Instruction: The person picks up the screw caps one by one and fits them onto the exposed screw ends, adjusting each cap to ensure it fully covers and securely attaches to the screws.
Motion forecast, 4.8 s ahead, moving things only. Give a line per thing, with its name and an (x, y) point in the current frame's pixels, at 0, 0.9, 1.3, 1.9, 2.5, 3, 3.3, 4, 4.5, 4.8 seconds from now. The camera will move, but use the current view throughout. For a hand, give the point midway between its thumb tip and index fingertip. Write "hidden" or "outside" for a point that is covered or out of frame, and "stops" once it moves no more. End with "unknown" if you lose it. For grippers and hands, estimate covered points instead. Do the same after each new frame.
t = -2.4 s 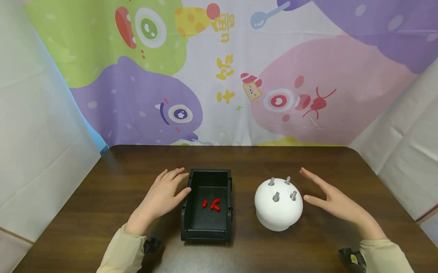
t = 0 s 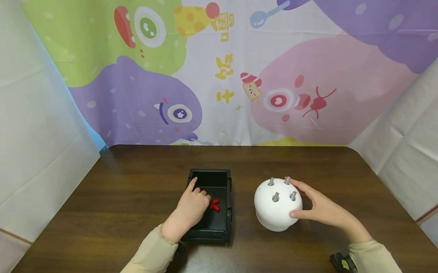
red screw cap: hidden hidden hidden hidden hidden hidden hidden (236, 185) (244, 184) (248, 184)
left hand: (202, 199) (200, 201) (200, 201) (200, 202) (202, 197) (205, 192) (212, 189) (229, 185) (238, 183) (244, 183)

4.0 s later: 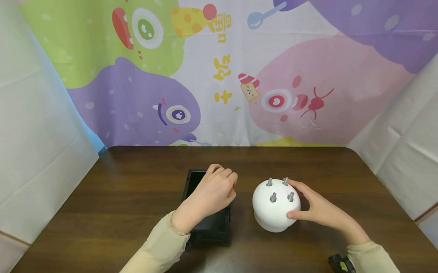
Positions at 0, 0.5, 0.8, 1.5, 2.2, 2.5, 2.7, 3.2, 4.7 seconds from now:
red screw cap: (234, 185) (242, 185) (246, 184) (257, 184) (267, 178) (269, 176) (271, 175) (278, 176) (287, 178)
left hand: (227, 185) (236, 184) (242, 183) (253, 183) (262, 176) (264, 174) (266, 173) (272, 175) (282, 176)

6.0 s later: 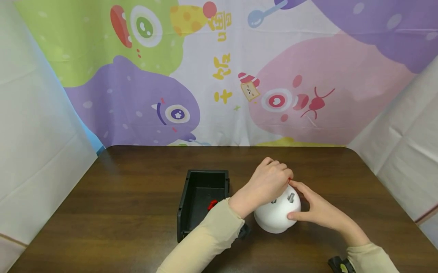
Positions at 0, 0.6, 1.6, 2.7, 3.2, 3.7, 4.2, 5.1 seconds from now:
left hand: (283, 177) (283, 179) (280, 176) (253, 181) (242, 174) (227, 177) (221, 181) (217, 191)

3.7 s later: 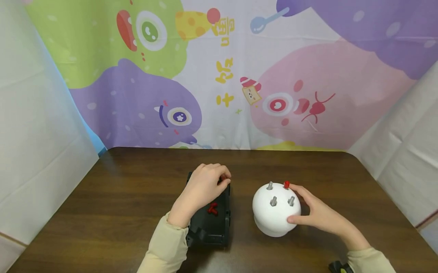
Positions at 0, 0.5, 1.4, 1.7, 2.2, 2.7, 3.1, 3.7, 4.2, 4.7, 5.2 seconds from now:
red screw cap: (214, 205) (214, 205) (214, 205) hidden hidden hidden hidden hidden hidden (222, 192) (229, 186)
left hand: (228, 179) (222, 183) (218, 193) (217, 197) (216, 202) (216, 203) (216, 203) (217, 201) (214, 194) (222, 188) (229, 185)

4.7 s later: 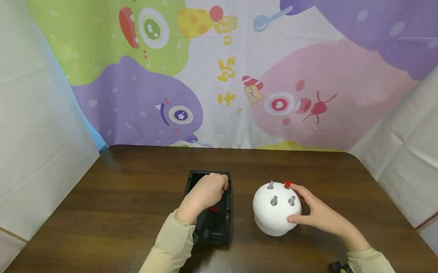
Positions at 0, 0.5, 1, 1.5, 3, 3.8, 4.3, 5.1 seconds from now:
red screw cap: (222, 190) (230, 184) (238, 184) (244, 182) hidden (261, 177) (265, 179) (271, 180)
left hand: (222, 187) (230, 184) (239, 182) (245, 180) (256, 178) (259, 175) (261, 175) (265, 176)

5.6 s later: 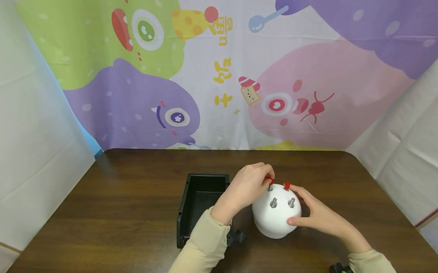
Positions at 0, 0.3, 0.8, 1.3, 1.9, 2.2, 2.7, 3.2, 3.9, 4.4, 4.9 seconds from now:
left hand: (267, 178) (268, 178) (270, 180) (269, 182) (269, 183) (269, 181) (263, 179) (252, 179) (226, 184) (218, 192) (217, 199)

